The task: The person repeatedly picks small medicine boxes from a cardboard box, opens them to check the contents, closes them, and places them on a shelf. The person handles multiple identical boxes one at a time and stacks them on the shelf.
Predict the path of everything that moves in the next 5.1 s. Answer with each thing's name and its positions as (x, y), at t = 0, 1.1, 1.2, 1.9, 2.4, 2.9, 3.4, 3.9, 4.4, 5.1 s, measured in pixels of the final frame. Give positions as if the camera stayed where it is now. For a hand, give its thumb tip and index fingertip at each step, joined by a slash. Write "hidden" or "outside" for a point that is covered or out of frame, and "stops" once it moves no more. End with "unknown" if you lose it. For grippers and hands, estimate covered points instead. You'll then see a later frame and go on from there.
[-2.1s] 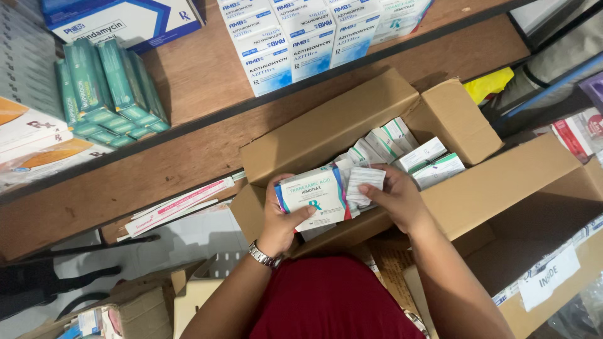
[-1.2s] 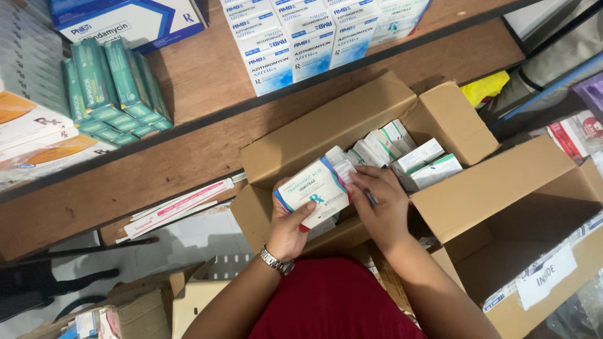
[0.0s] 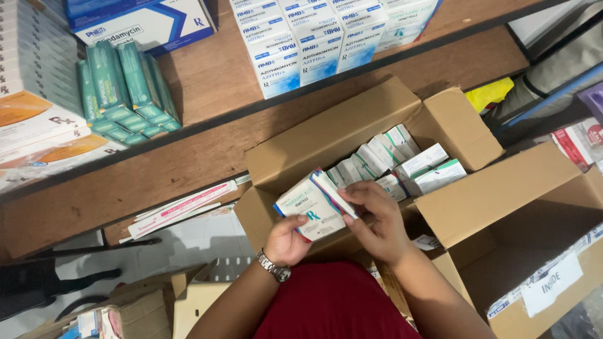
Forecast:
white Hemotrax medicine box: (313, 207) (321, 210) (321, 211) (319, 217) (334, 181) (360, 172) (433, 115) (427, 16) (409, 7) (404, 22)
white Hemotrax medicine box: (391, 187) (391, 187) (391, 187) (391, 187) (391, 187) (391, 187) (391, 187) (391, 187) (391, 187) (371, 208)
left hand: (305, 219)/(317, 194) (288, 205)/(303, 193) (288, 206)/(306, 193) (290, 195)/(316, 194) (309, 193)/(296, 165) (332, 205)/(339, 190) (326, 216)/(308, 188) (275, 221)/(274, 208) (298, 225)/(300, 219) (302, 233)/(306, 228)
right hand: (347, 218)/(344, 195) (354, 205)/(358, 205) (349, 207)/(355, 203) (336, 238)/(349, 172) (358, 179)/(368, 152) (358, 190)/(389, 149) (398, 123)/(452, 100) (397, 44)/(454, 8) (379, 61)/(412, 1) (356, 198)/(357, 183)

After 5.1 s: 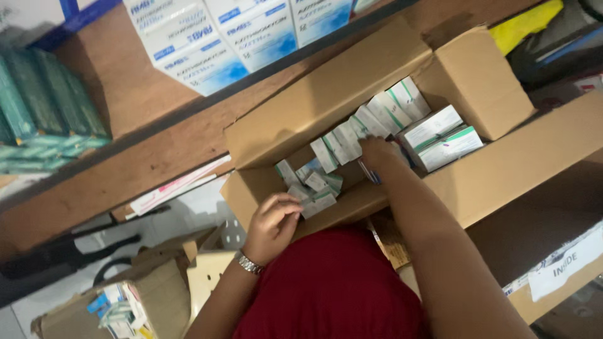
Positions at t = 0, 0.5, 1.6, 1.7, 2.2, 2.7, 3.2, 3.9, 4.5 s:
white Hemotrax medicine box: (375, 169) (374, 169) (274, 181) (270, 183) (276, 188) (285, 184) (290, 185) (276, 187) (272, 178)
folded paper leaflet: hidden hidden hidden hidden hidden hidden hidden (311, 184) (320, 160)
left hand: (295, 214)/(299, 209) (280, 208)/(282, 203) (269, 173)/(266, 160) (266, 171)/(264, 158) (265, 168)/(276, 160) (268, 173)/(279, 166) (271, 173)/(279, 160) (257, 169)/(277, 166) (254, 170)/(263, 158)
right hand: (359, 160)/(360, 143) (371, 153)/(373, 148) (318, 188)/(322, 169) (319, 188)/(319, 172) (318, 189)/(320, 177) (325, 182)/(329, 153) (336, 180)/(331, 147) (323, 184)/(316, 146) (330, 169)/(326, 155)

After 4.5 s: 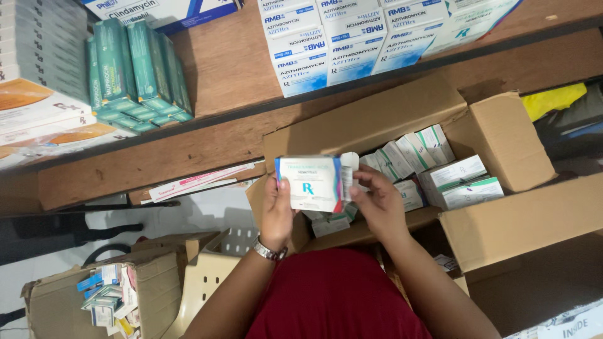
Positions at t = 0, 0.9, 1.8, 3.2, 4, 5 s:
white Hemotrax medicine box: (310, 184) (307, 179) (313, 189) (295, 193) (304, 190) (304, 188)
folded paper leaflet: (347, 181) (382, 197) (367, 193) (389, 179) (355, 175) (353, 182)
clear tray of ampoules: hidden hidden hidden (339, 183) (341, 183) (335, 170)
left hand: (282, 178)/(291, 170) (279, 174)/(295, 169) (291, 188)/(295, 172) (301, 195)/(269, 163) (311, 192)/(275, 164) (310, 189)/(277, 168)
right hand: (355, 191)/(353, 177) (353, 210)/(369, 190) (348, 193)/(350, 188) (390, 158)/(382, 165) (371, 179)/(358, 170) (356, 178)/(363, 172)

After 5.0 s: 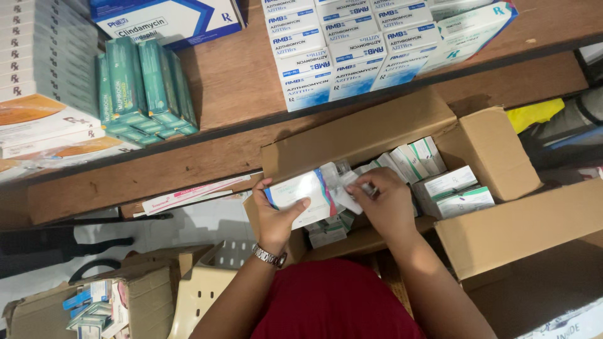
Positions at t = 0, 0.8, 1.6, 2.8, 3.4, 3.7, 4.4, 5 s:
white Hemotrax medicine box: (301, 199) (307, 202) (306, 199) (309, 199) (307, 192) (309, 190) (328, 210) (334, 226)
folded paper leaflet: (350, 193) (346, 188) (353, 182) (356, 178) (342, 181) hidden hidden hidden
clear tray of ampoules: (332, 181) (340, 200) (344, 198) (343, 189) hidden hidden hidden hidden
left hand: (307, 200)/(274, 179) (313, 205)/(284, 184) (312, 201)/(283, 180) (316, 203)/(285, 181) (310, 195)/(279, 178) (308, 195)/(281, 179) (319, 227)/(311, 180) (332, 227)/(330, 194)
right hand: (353, 188)/(359, 183) (347, 190)/(343, 178) (352, 180)/(367, 179) (348, 182)/(345, 172) (336, 193)/(344, 159) (336, 197)/(332, 171) (357, 194)/(360, 188) (352, 209)/(347, 198)

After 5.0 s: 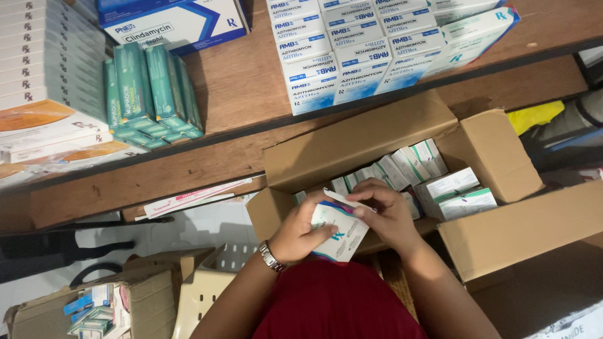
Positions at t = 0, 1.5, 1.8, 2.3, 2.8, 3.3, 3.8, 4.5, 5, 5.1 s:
white Hemotrax medicine box: (337, 229) (340, 232) (340, 224) (517, 88) (469, 50) (479, 42) (473, 51) stops
white Hemotrax medicine box: (410, 204) (410, 204) (410, 204) (410, 204) (410, 204) (410, 204) (410, 204) (399, 208) (395, 209) (395, 209)
left hand: (335, 230)/(333, 196) (340, 229)/(328, 202) (339, 223)/(329, 200) (326, 226)/(310, 179) (322, 231)/(325, 208) (319, 233)/(322, 213) (324, 239)/(328, 220) (316, 246)/(320, 226) (290, 251)/(291, 231) (295, 248)/(297, 228)
right hand: (355, 212)/(350, 201) (361, 223)/(362, 213) (360, 216)/(361, 207) (541, 106)/(561, 91) (470, 64)/(488, 43) (421, 76)/(468, 21) (473, 35)/(476, 23) (392, 176)/(385, 170) (388, 202)/(385, 192) (389, 200)/(383, 190)

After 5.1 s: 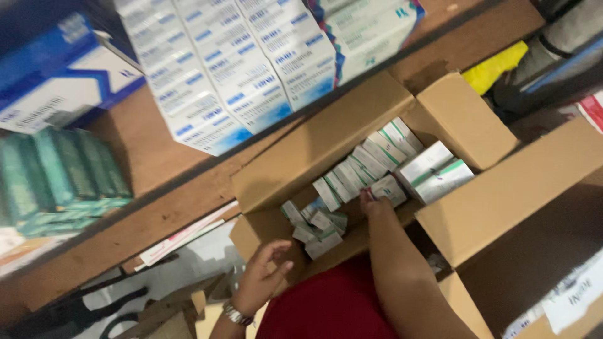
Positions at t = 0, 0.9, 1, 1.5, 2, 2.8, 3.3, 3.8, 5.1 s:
white Hemotrax medicine box: (386, 192) (333, 199) (333, 196) (326, 204) (319, 200) (306, 210) (311, 213) (309, 213) (298, 200)
left hand: (289, 263)/(287, 243) (322, 210)/(313, 189) (323, 211)/(310, 186) (297, 201)/(299, 178) (291, 208)/(280, 180) (271, 207)/(291, 199) (278, 214)/(279, 187) (275, 219)/(274, 190) (269, 219)/(256, 192)
right hand: (379, 184)/(371, 176) (347, 210)/(354, 189) (349, 205)/(357, 178) (365, 207)/(362, 173) (362, 196)/(351, 170) (334, 217)/(332, 171) (345, 208)/(340, 171) (345, 203)/(336, 170) (344, 201)/(343, 185)

